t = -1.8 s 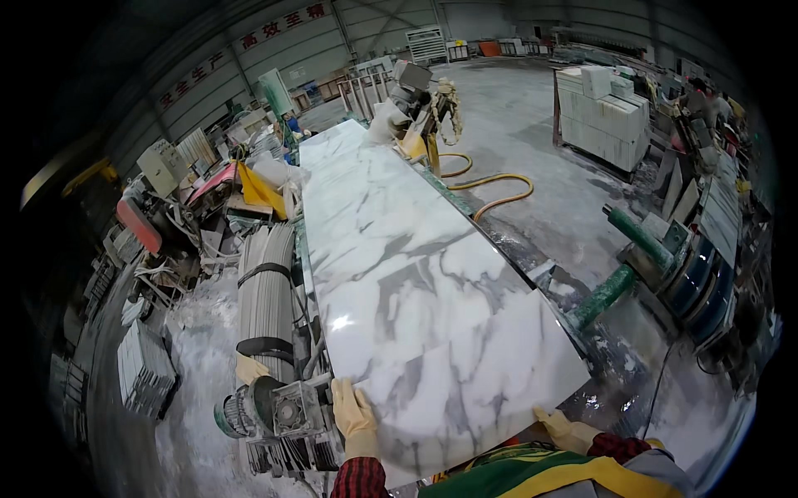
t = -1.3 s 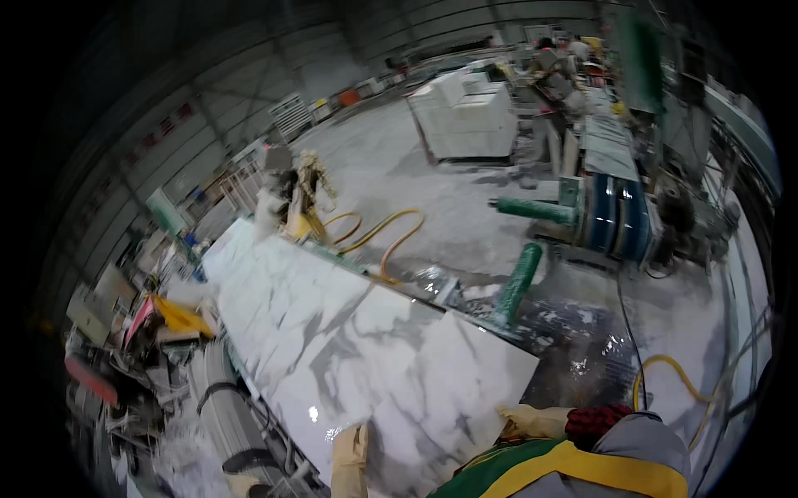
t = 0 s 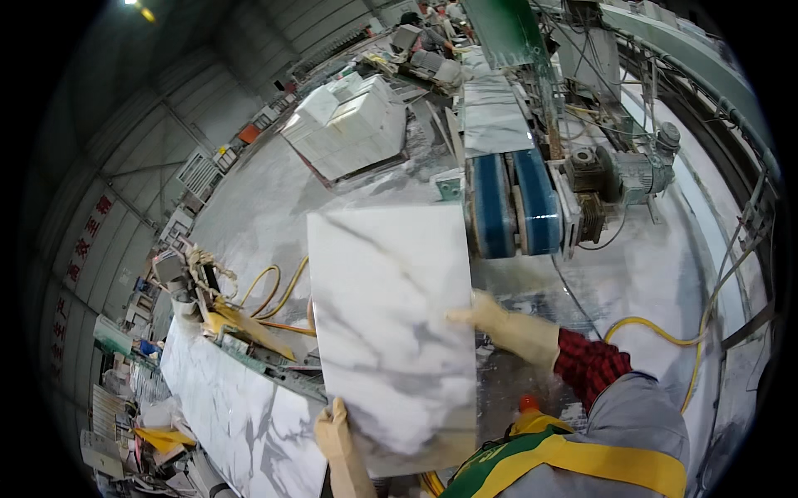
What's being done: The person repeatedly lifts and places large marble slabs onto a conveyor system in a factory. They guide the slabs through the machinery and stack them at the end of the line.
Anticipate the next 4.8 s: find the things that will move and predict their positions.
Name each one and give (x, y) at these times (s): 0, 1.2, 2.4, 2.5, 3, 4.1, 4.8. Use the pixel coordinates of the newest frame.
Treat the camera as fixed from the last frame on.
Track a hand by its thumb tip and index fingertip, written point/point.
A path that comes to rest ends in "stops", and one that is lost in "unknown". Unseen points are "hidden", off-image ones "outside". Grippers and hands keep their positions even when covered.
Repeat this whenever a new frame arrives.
white marble slab with thin grey veins: (394, 330) (512, 252) (507, 208) (507, 208) (504, 201) stops
left hand: (339, 401)/(342, 417) (465, 273)/(465, 285) (469, 228)/(468, 239) (468, 227)/(466, 238) (467, 228)/(468, 240) (471, 231)/(470, 244) (463, 269)/(473, 278)
right hand: (446, 318)/(446, 305) (554, 246)/(565, 248) (550, 248)/(552, 250) (550, 247)/(550, 247) (546, 241)/(544, 239) (548, 240)/(552, 243) (549, 234)/(551, 232)

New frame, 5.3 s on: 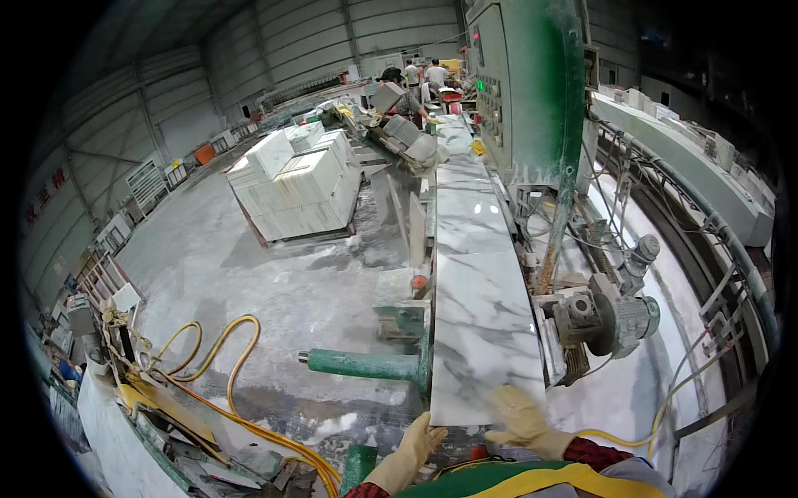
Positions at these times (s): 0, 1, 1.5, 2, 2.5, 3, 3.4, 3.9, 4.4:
left hand: (426, 413)/(436, 416) outside outside outside outside unknown
right hand: (493, 425)/(492, 395) (460, 457)/(448, 448) (487, 460)/(486, 450) outside outside outside outside outside outside

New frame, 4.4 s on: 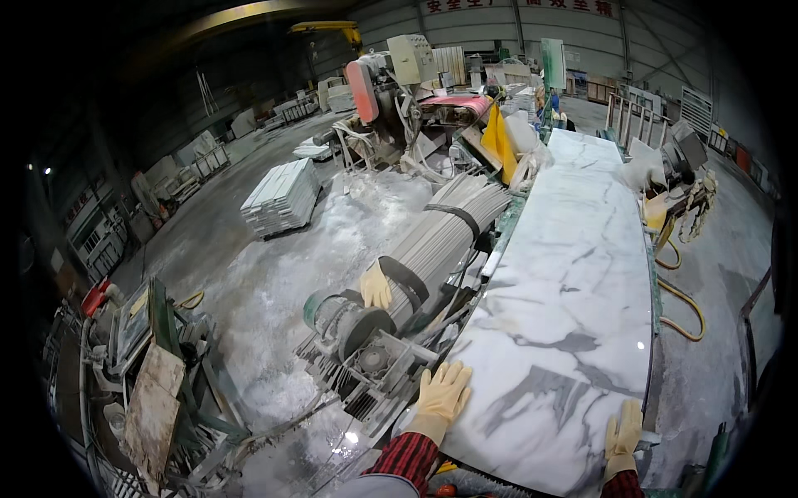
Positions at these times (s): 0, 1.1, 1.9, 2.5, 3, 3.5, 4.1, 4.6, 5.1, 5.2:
left hand: (467, 390)/(467, 371) (464, 392)/(463, 374) (461, 395)/(461, 377) (460, 397)/(460, 379) (458, 399)/(458, 381) (457, 401)/(458, 382) (460, 403)/(459, 384) (458, 405)/(457, 386) stops
right hand: (615, 421)/(628, 404) (604, 466)/(618, 449) (612, 438)/(623, 419) (611, 441)/(622, 422) (611, 442)/(622, 422) (611, 442)/(621, 424) (608, 444)/(621, 426) stops

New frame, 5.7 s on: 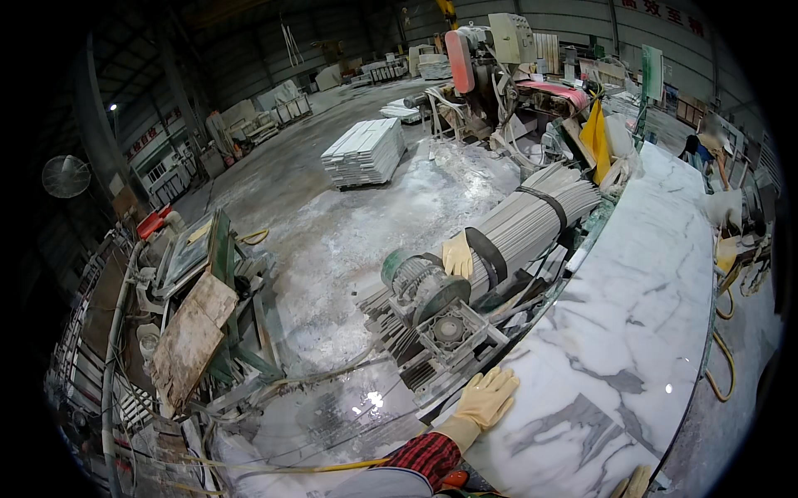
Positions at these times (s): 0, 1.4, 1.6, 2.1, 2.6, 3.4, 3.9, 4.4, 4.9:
white marble slab with broad grey patches: (572, 446) (572, 446) (572, 446) (572, 446) (572, 446) (572, 446) (572, 446) (572, 446) (567, 480)
right hand: (623, 480)/(641, 468) (621, 485)/(638, 473) (620, 486)/(637, 473) (618, 488)/(637, 474) (617, 491)/(635, 479) outside outside outside outside

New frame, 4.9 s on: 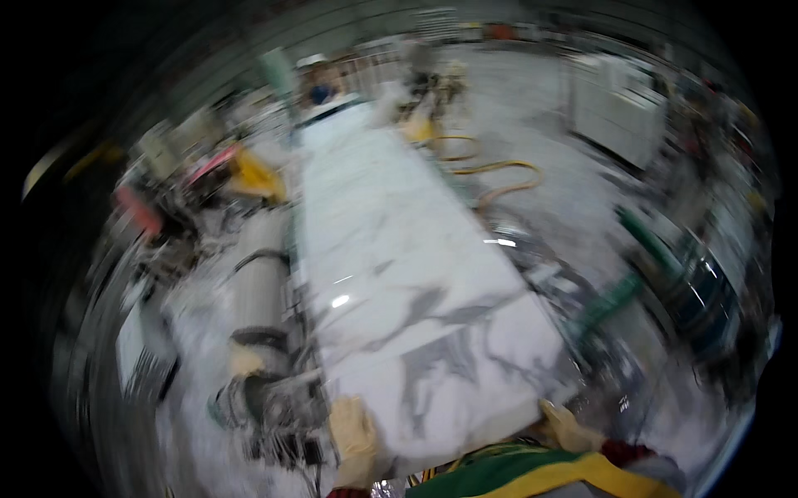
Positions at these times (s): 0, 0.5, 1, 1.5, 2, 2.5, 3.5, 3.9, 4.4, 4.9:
white marble slab with broad grey patches: (451, 380) (483, 378) (467, 389) (456, 389) (540, 374) (693, 283) (696, 308) (706, 293) (708, 285) (708, 283)
left hand: (367, 415)/(358, 401) (359, 370)/(348, 358) (395, 358)/(385, 361) (406, 364)/(391, 369) (454, 372)/(424, 378) (633, 291)/(613, 307) (660, 298)/(648, 306) (671, 289)/(658, 299) (674, 277)/(664, 286) (675, 277)/(664, 285)
right hand: (542, 398)/(525, 406) (525, 401)/(514, 406) (514, 417)/(503, 417) (509, 425)/(500, 423) (552, 407)/(542, 411) (705, 291)/(704, 285) (701, 335)/(699, 343) (693, 362)/(690, 363) (700, 340)/(696, 345) (702, 333)/(698, 340)

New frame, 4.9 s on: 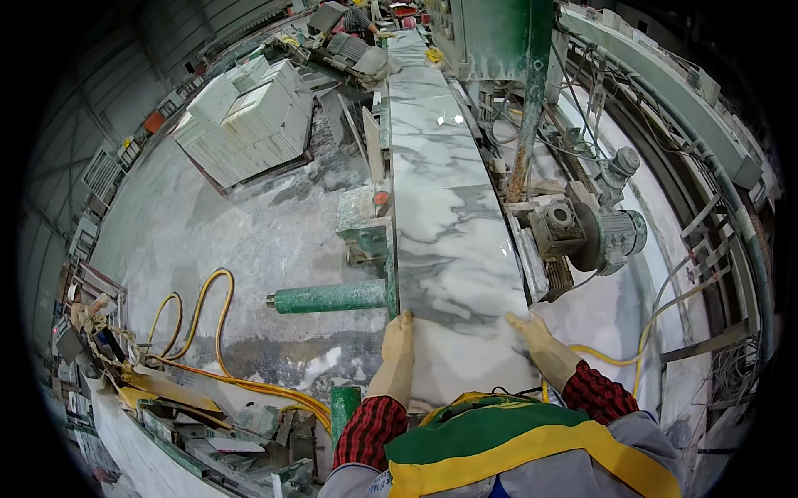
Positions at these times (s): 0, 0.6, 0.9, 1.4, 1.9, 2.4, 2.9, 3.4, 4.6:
white marble slab with broad grey patches: (459, 289) (458, 276) (455, 273) (450, 252) (445, 270) (440, 288) stops
left hand: (410, 312)/(409, 318) (417, 299)/(419, 311) (416, 302)/(417, 312) (408, 380)/(422, 386) (412, 367)/(426, 371) (373, 391)/(369, 380) outside outside outside
right hand: (508, 315)/(509, 316) (517, 313)/(523, 303) (517, 309)/(518, 307) (515, 357)/(513, 342) (481, 381)/(477, 338) (476, 349)/(460, 328) (469, 346)/(454, 323) (479, 343)/(458, 313) (463, 342)/(455, 303)

